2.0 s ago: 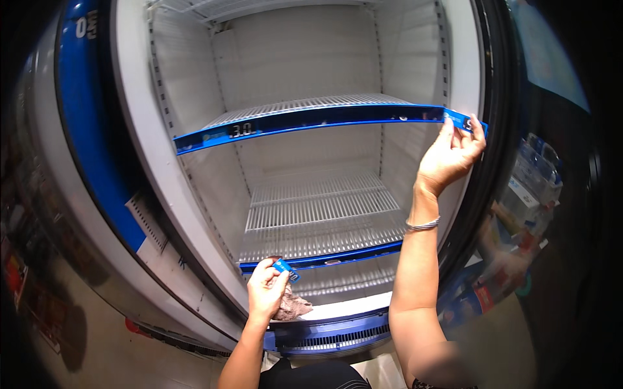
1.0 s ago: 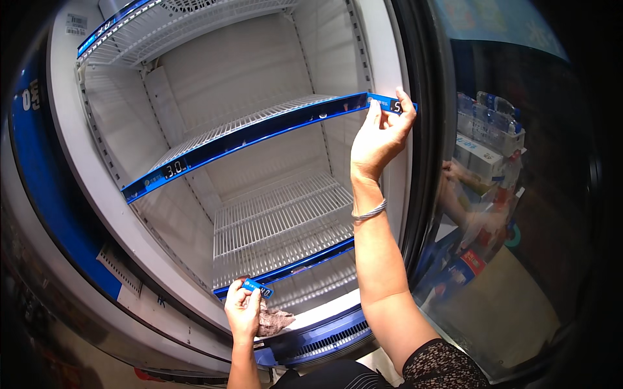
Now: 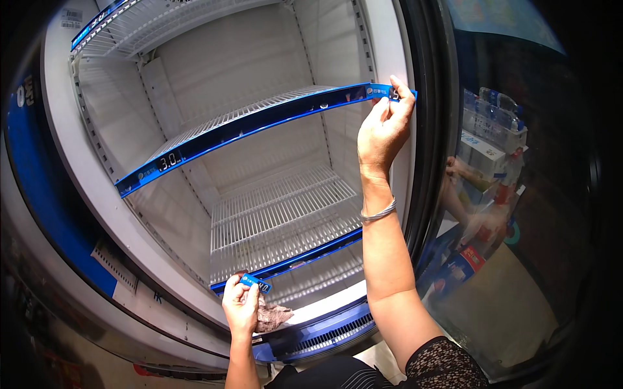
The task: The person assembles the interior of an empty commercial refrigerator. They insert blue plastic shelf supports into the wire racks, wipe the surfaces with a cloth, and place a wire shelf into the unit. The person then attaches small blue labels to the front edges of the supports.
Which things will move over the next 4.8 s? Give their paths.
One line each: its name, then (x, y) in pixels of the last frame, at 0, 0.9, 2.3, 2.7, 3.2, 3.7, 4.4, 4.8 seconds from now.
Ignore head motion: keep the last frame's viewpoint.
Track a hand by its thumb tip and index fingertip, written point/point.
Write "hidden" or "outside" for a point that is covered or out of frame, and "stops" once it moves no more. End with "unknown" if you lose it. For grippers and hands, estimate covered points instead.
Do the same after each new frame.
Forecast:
blue 5.0 price label: (390, 92) (368, 91) (337, 97) (331, 99) stops
blue 4.0 price label: (255, 283) (257, 283) (257, 282) (274, 300) (295, 294) (390, 232) (375, 237) (386, 233)
pinkish-brown cloth: (272, 316) (274, 315) (273, 316) (297, 333) (312, 327) (223, 292) (226, 291) (272, 311)
left hand: (257, 287)/(254, 290) (258, 287)/(255, 290) (257, 287)/(256, 289) (271, 307)/(273, 306) (294, 297)/(298, 292) (274, 282)/(268, 264) stops
right hand: (385, 99)/(394, 80) (348, 125)/(353, 100) (324, 142)/(319, 109) (305, 300)/(299, 284) (306, 292)/(304, 285) (394, 238)/(395, 228) (374, 240)/(379, 240) (386, 234)/(389, 232)

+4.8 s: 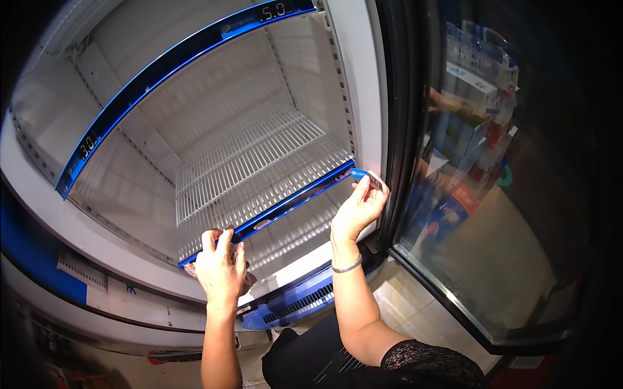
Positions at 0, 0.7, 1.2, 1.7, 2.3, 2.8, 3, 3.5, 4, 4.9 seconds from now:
blue 4.0 price label: (365, 176) (371, 173) (363, 170) (366, 172) (268, 257) (255, 236) (256, 234) (256, 232) (262, 227) (255, 230)
pinkish-brown cloth: (246, 281) (248, 282) (247, 281) (248, 280) (266, 288) (266, 283) (268, 281) (269, 276) (275, 270) (269, 271)
left hand: (241, 245)/(231, 232) (240, 245)/(231, 232) (240, 247)/(230, 232) (237, 246)/(229, 232) (250, 263)/(245, 254) (243, 248)/(247, 248) (242, 245)/(247, 246) (241, 241)/(247, 246) (247, 236)/(253, 240) (238, 238)/(244, 241)
right hand: (366, 177)/(368, 175) (365, 172)/(369, 173) (360, 171)/(362, 170) (363, 174)/(366, 170) (270, 260)/(271, 245) (263, 233)/(266, 230) (272, 223)/(271, 232) (270, 221)/(273, 231) (276, 216)/(279, 226) (267, 220)/(268, 226)

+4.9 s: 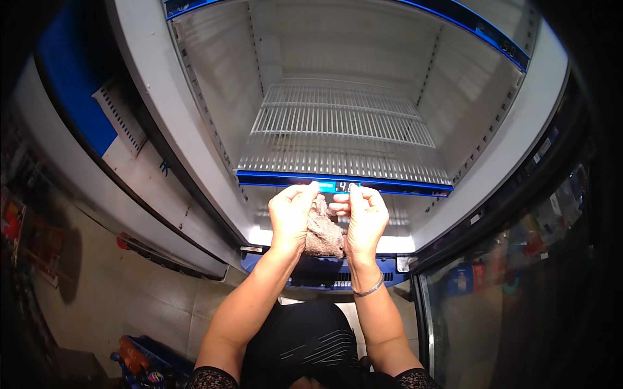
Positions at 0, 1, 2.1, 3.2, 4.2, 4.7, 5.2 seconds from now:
blue 4.0 price label: (336, 187) (242, 191) (221, 175) (230, 175) stops
pinkish-brown cloth: (323, 232) (259, 236) (234, 232) (265, 234) (265, 237) (270, 238) (275, 242)
left hand: (314, 184)/(316, 189) (224, 203)/(230, 205) (221, 202)/(214, 194) (252, 202)/(237, 184) (252, 203)/(236, 185) (257, 202)/(242, 184) (259, 202)/(244, 182)
right hand: (356, 185)/(350, 191) (308, 181)/(299, 165) (230, 171)/(229, 166) (228, 172)/(224, 165) (228, 173)/(226, 166) (229, 173)/(225, 166) (238, 175)/(236, 170)

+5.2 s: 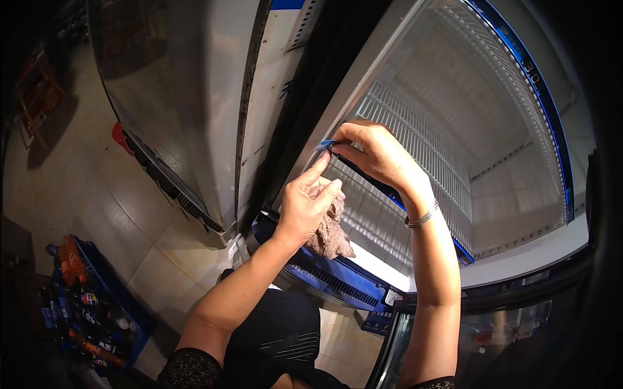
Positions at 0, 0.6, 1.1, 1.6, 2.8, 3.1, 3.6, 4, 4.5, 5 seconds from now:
pinkish-brown cloth: (329, 230) (330, 234) (330, 233) (332, 241) (330, 244) (326, 244) (326, 239) (326, 242) stops

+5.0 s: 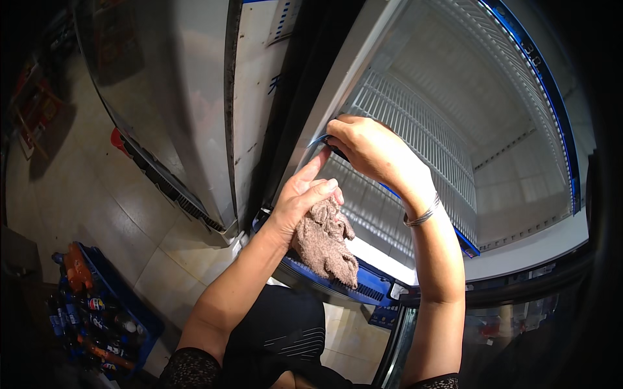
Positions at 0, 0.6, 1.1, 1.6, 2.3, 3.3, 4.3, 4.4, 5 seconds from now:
blue 4.0 price label: (323, 139) (322, 140) (323, 140) (323, 140) (321, 142) (319, 136) (321, 140) (317, 137) (296, 128)
pinkish-brown cloth: (324, 241) (323, 243) (321, 245) (320, 245) (319, 245) (291, 179) (297, 181) (297, 188) (311, 182)
left hand: (335, 183)/(328, 151) (334, 182)/(329, 151) (335, 185)/(329, 150) (334, 186)/(328, 152) (334, 187)/(326, 154) (308, 148)/(301, 139) (304, 149)/(301, 149) (299, 152)/(296, 153) (306, 139)/(306, 128)
right hand: (334, 144)/(342, 139) (333, 143)/(341, 139) (335, 142)/(343, 139) (334, 142)/(340, 140) (332, 144)/(342, 140) (335, 145)/(335, 140) (335, 144)/(336, 140) (329, 143)/(330, 136) (326, 138)/(321, 139)

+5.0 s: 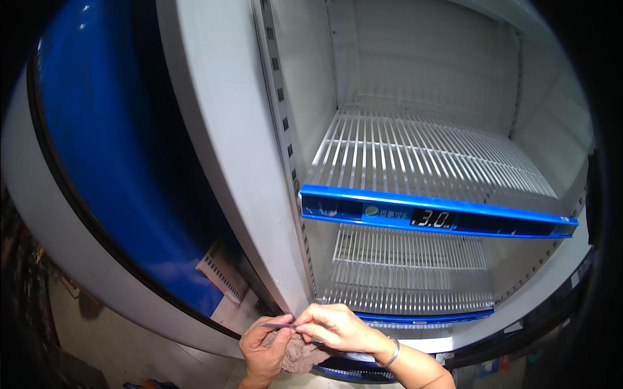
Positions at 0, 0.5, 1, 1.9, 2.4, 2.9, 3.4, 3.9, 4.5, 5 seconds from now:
blue 4.0 price label: (281, 326) (305, 349) outside outside (314, 315) (391, 250) (369, 246) (366, 241) (364, 239) (236, 363)
pinkish-brown cloth: (301, 354) outside hidden hidden outside (313, 323) (294, 321) (295, 319) (312, 336) outside
left hand: (291, 329)/(289, 321) (317, 354)/(321, 348) outside outside (321, 331)/(326, 311) (375, 274)/(359, 272) (354, 258)/(355, 236) (354, 255)/(352, 233) (359, 259)/(361, 223) (240, 369)/(234, 377)
right hand: (301, 328)/(300, 325) (337, 365)/(338, 364) (430, 231)/(430, 177) (395, 247)/(399, 229) (479, 274)/(467, 280) (479, 245)/(473, 257) (449, 256)/(450, 248) (449, 245)/(451, 243) (418, 251)/(434, 243) (447, 238)/(444, 244)

